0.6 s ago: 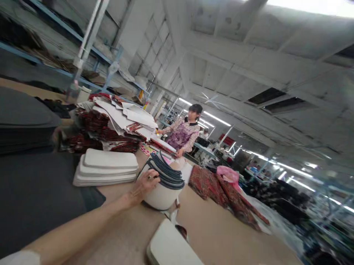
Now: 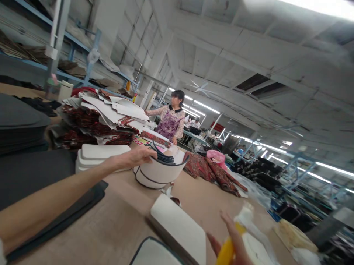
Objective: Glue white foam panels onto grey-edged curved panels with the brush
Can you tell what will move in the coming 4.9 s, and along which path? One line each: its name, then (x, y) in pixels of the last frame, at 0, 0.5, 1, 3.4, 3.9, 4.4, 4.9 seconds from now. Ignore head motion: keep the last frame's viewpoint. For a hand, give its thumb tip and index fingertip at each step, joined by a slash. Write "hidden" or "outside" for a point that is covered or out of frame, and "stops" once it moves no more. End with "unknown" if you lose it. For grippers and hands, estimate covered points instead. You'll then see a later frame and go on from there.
yellow-handled glue brush: (230, 247) outside outside (237, 218) (181, 191) (207, 210) (211, 232)
grey-edged curved panel: (161, 169) outside outside (169, 252) stops
left hand: (150, 163)/(155, 164) (167, 222)/(171, 211) outside (156, 219)/(162, 222) (158, 222)/(162, 223) (159, 199)/(167, 199) (161, 198)/(169, 199)
right hand: (211, 227)/(224, 208) outside outside (228, 210)/(224, 210) (176, 188)/(176, 192) (200, 207)/(200, 211) (202, 227)/(204, 233)

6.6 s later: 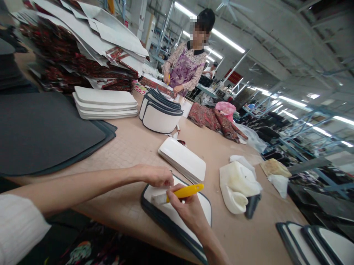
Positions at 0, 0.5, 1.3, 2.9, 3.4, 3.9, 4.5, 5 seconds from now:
yellow-handled glue brush: (178, 194) (260, 257) (208, 169) (235, 235) (236, 236) (236, 238) (231, 232) (228, 231)
white foam panel: (183, 158) (183, 158) (187, 158) (189, 206) (187, 205) (187, 210) (180, 200) (179, 199)
left hand: (161, 185)/(164, 192) (161, 184)/(166, 192) (168, 156)/(174, 148) (161, 184)/(172, 177) (158, 188)/(168, 181) (157, 188)/(168, 182) (159, 183)/(168, 178) (158, 182)/(167, 176)
right hand: (169, 193)/(169, 198) (247, 246)/(245, 250) (200, 177)/(200, 163) (223, 220)/(229, 217) unknown

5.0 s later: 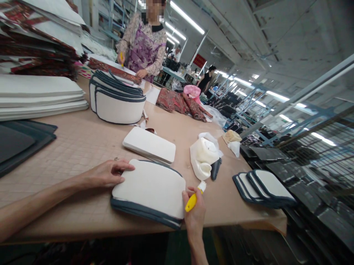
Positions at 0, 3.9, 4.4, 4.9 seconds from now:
yellow-handled glue brush: (194, 199) (168, 191) hidden hidden
left hand: (123, 179)/(135, 170) (123, 188)/(132, 180) (125, 194)/(130, 168) (142, 185)/(147, 174)
right hand: (185, 191)/(188, 190) (162, 188)/(166, 178) unknown

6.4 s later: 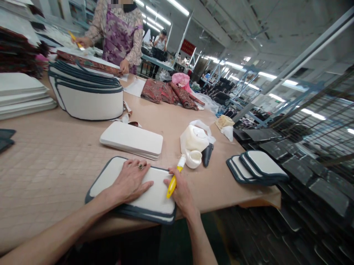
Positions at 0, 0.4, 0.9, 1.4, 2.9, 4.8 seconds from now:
yellow-handled glue brush: (175, 177) (177, 175) (182, 185) (185, 182) (182, 188) hidden
left hand: (151, 180)/(152, 167) (150, 177)/(151, 168) (148, 174)/(155, 167) (142, 178)/(152, 168) (142, 174)/(149, 170) (62, 104)/(59, 86)
right hand: (167, 180)/(167, 172) (168, 177)/(169, 172) (171, 181)/(174, 173) (170, 181)/(176, 178) (173, 185)/(175, 188) unknown

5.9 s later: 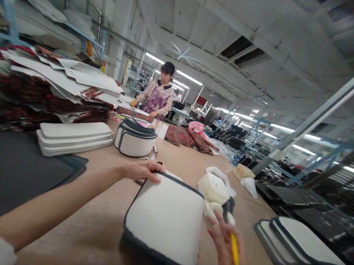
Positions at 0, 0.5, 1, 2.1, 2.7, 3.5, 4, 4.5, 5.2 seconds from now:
yellow-handled glue brush: (233, 241) (211, 244) (235, 241) (246, 221) (238, 222) (161, 154) (181, 166) (180, 164) (188, 181)
grey-edged curved panel: (165, 219) (162, 229) (165, 240) stops
left hand: (162, 182)/(163, 183) (160, 198)/(164, 192) (160, 238)/(175, 231) (154, 232)/(171, 227) (156, 236)/(171, 229) (146, 188)/(151, 183) (144, 187)/(151, 182) (146, 164)/(150, 165) (144, 165)/(150, 164)
right hand: (217, 229)/(224, 229) (198, 232)/(207, 236) (233, 222)/(240, 213) (236, 212)/(235, 219) (231, 222)/(229, 219) (157, 153)/(157, 155) (177, 165)/(176, 167) (175, 164)/(174, 166) (184, 181)/(183, 183)

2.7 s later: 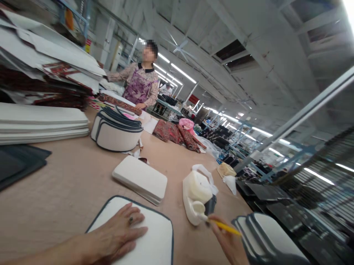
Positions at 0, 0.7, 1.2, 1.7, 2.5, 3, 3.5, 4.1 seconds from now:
yellow-handled glue brush: (220, 225) (145, 150) (166, 164) (165, 162) (172, 181) (169, 193) (147, 194) (200, 221)
left hand: (129, 245)/(148, 237) (124, 188)/(130, 182) (122, 186)/(131, 181) (126, 161)/(132, 162) (124, 161)/(131, 161) unknown
right hand: (213, 224)/(211, 221) (140, 149)/(140, 151) (162, 163)/(161, 165) (159, 162)/(158, 164) (168, 180)/(167, 183) (159, 192)/(158, 195) (140, 195)/(139, 199) (192, 219)/(191, 222)

